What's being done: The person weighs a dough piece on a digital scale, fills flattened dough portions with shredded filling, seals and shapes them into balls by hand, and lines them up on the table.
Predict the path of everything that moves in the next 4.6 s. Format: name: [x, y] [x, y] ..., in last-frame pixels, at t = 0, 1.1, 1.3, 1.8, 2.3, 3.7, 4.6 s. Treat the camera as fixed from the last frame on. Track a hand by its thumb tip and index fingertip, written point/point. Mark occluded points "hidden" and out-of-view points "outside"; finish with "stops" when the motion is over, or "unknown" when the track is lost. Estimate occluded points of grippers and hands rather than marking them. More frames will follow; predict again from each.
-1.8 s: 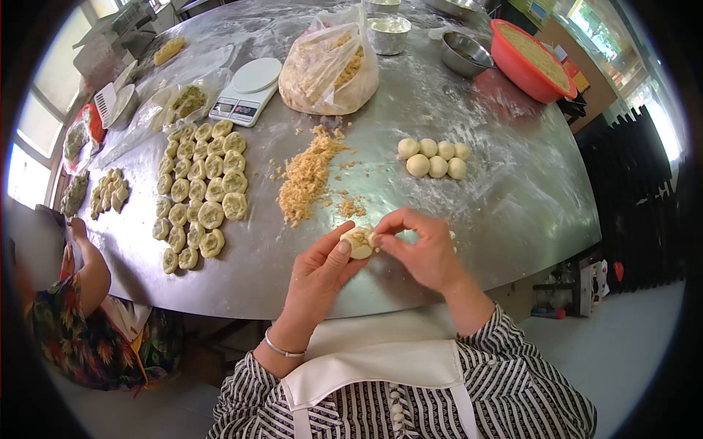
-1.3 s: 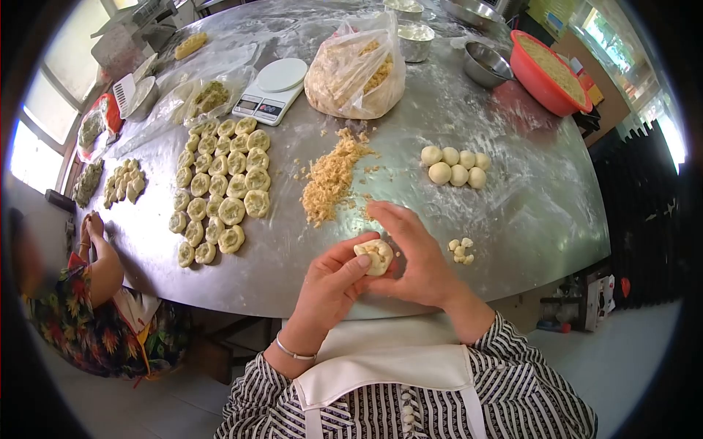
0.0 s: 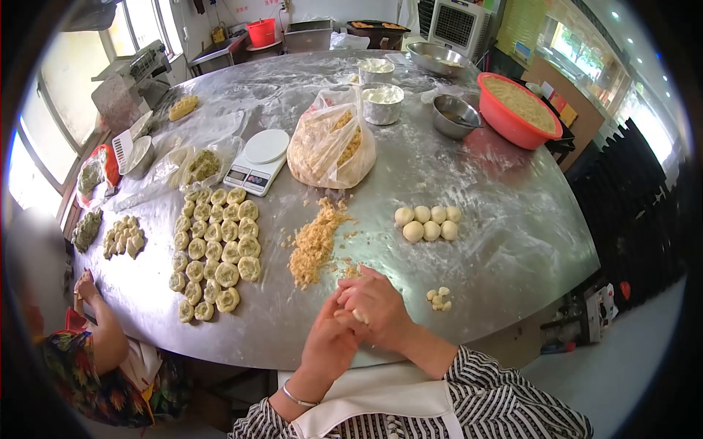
filled dough piece: [360, 315] [364, 302] [364, 303] [362, 305] [410, 276] [390, 288] [357, 308]
left hand: [349, 316]/[349, 285] [357, 309]/[361, 291] [356, 308]/[361, 295] [348, 305]/[360, 289] [216, 317]/[189, 282] [293, 319]/[295, 293] [342, 310]/[355, 292]
right hand: [341, 313]/[344, 307] [370, 277]/[346, 276] [359, 280]/[343, 283] [360, 275]/[346, 291] [404, 246]/[410, 207] [386, 262]/[369, 255] [363, 272]/[328, 291]

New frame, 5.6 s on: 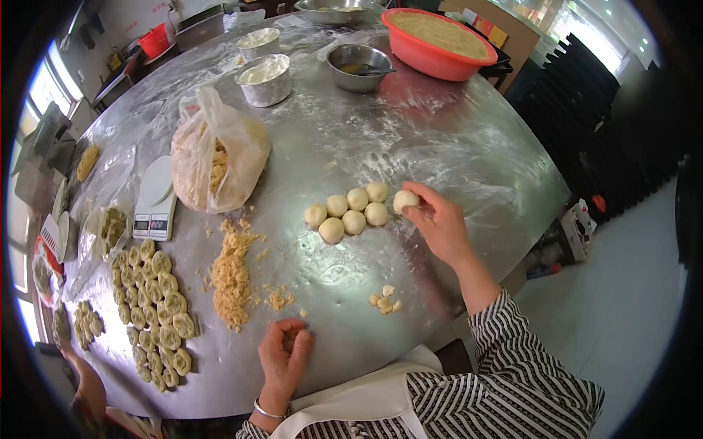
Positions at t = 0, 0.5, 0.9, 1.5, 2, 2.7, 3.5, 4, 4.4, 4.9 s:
filled dough piece: [182, 361] [182, 361] [182, 361] [182, 361] [182, 361] [182, 359] [220, 334] [227, 353] [235, 368] [238, 368]
pile of shredded filling: [233, 277] [233, 277] [233, 277] [233, 277] [233, 277] [233, 277] [238, 289] [242, 316] [244, 317] [226, 327]
left hand: [304, 332]/[300, 327] [301, 331]/[300, 328] [304, 338]/[301, 332] [260, 391]/[255, 386] [176, 403]/[174, 399] [186, 365]/[173, 368] [219, 338]/[213, 324] [225, 357]/[218, 341] [232, 373]/[224, 356] [236, 375]/[222, 356]
right hand: [405, 211]/[406, 185] [394, 214]/[392, 190] [406, 220]/[407, 193] [306, 319]/[303, 312] [336, 332]/[327, 318] [268, 324]/[256, 285] [216, 271]/[208, 242] [217, 296]/[199, 279] [226, 302]/[212, 300] [229, 304]/[206, 299]

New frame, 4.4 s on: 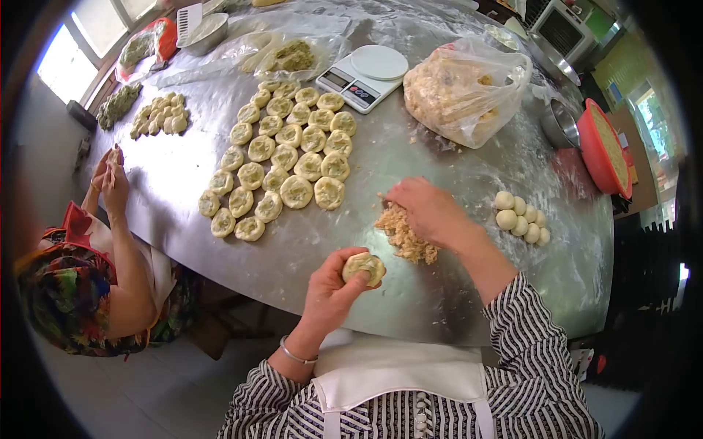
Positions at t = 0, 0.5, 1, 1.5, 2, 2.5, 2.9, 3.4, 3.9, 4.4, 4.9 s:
filled dough piece: [364, 270] [370, 273] [369, 271] [416, 248] [433, 237] [415, 233] [438, 266] [434, 254] [425, 268] [433, 259] [442, 283]
pile of shredded filling: [404, 232] [400, 227] [412, 223] [415, 217] stops
left hand: [364, 273]/[365, 252] [369, 279]/[367, 252] [368, 278]/[372, 256] [424, 248]/[420, 233] [444, 241]/[433, 222] [416, 225]/[418, 214] [436, 259]/[445, 245] [432, 251]/[438, 234] [423, 264]/[432, 246] [437, 268]/[436, 241] [446, 281]/[454, 269]
right hand: [404, 207]/[389, 195] [423, 211]/[405, 191] [444, 222]/[442, 212] [459, 227]/[458, 218] [452, 246]/[451, 232] [451, 246]/[457, 214] [418, 275]/[434, 216] [417, 277]/[441, 223] [448, 274]/[457, 267] [445, 290]/[447, 267] [419, 289]/[430, 248]

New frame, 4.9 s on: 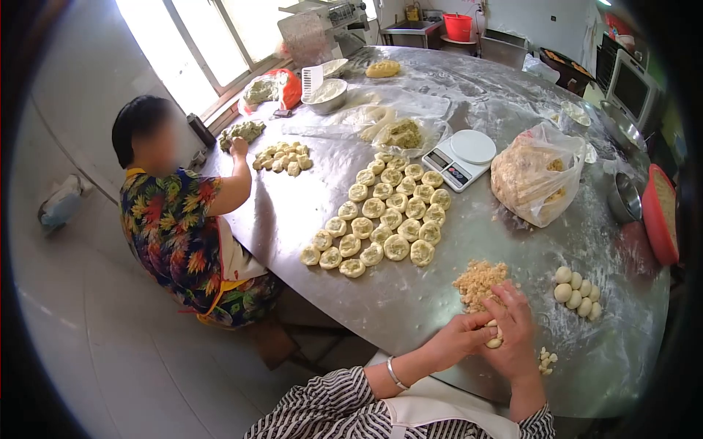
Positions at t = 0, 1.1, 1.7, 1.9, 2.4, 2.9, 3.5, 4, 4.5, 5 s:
filled dough piece: [493, 334] [500, 317] [500, 324] [502, 324] [509, 324] [519, 329] [515, 335] [512, 331] [515, 325] [507, 336]
left hand: [496, 331]/[506, 325] [498, 312]/[504, 297] [502, 321]/[503, 299] [506, 326]/[502, 298] [500, 325]/[505, 307] [505, 335]/[511, 318] [501, 332]/[511, 321] [504, 329]/[514, 317] [501, 324]/[506, 318] [506, 327]/[515, 320]
right hand: [474, 335]/[488, 300] [485, 315]/[496, 290] [485, 314]/[494, 301] [484, 319]/[494, 307] [519, 301]/[503, 306] [544, 306]/[517, 309] [533, 314]/[505, 311] [531, 303]/[510, 304] [530, 303]/[507, 309] [524, 309]/[499, 314]

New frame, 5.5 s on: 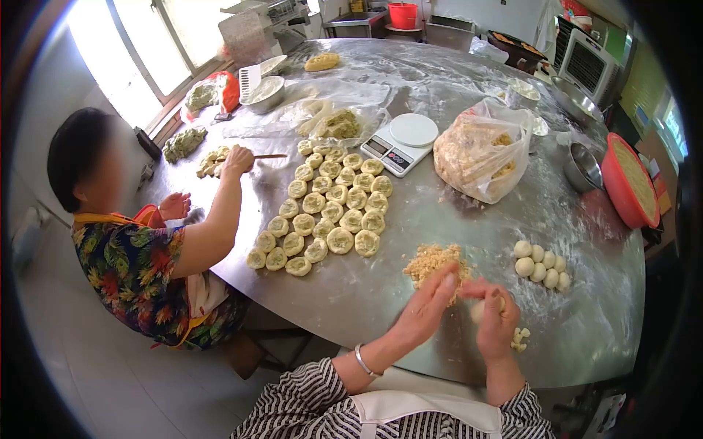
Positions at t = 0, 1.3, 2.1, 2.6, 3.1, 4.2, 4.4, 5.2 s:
filled dough piece: [481, 312] [448, 341] [460, 318] [569, 288] [572, 268] stops
filled dough piece: [298, 266] [298, 266] [298, 266] [298, 266] [298, 266] [298, 266] [298, 266] [339, 273]
left hand: [450, 278]/[458, 263] [461, 329]/[467, 313] [453, 295]/[468, 302] [461, 320]/[463, 322] [454, 322]/[457, 319] [301, 285]/[301, 281] [284, 274]/[280, 276] [337, 272]/[333, 257]
right hand: [489, 291]/[469, 287] [466, 338]/[465, 325] [467, 338]/[468, 314] [566, 295]/[574, 280] [572, 275]/[573, 260] [521, 320]/[525, 308] [483, 319]/[489, 299] [454, 294]/[465, 265]

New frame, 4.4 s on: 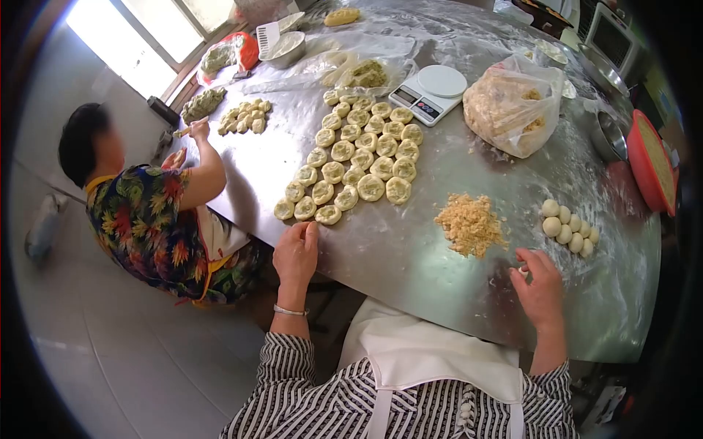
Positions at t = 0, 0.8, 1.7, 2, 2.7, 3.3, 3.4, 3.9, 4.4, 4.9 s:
filled dough piece: [328, 215] [371, 219] [481, 243] [483, 244] [480, 249] [489, 240] [484, 235] [489, 242] [489, 253] [488, 243]
left hand: [313, 223]/[308, 226] [368, 219]/[365, 204] [486, 251]/[479, 236] [488, 249]/[487, 234] [478, 241]/[486, 238] [487, 242]/[490, 230] [489, 231]/[488, 220] [484, 237]/[490, 232] [488, 244]/[497, 232] [488, 253]/[479, 215]
right hand: [513, 275]/[520, 254] [485, 247]/[496, 218] [489, 257]/[487, 240] [494, 254]/[494, 229] [466, 260]/[481, 208] [468, 240]/[478, 215] [468, 238]/[482, 208] [466, 240]/[477, 227] [468, 247]/[477, 215] [475, 232]/[482, 215]

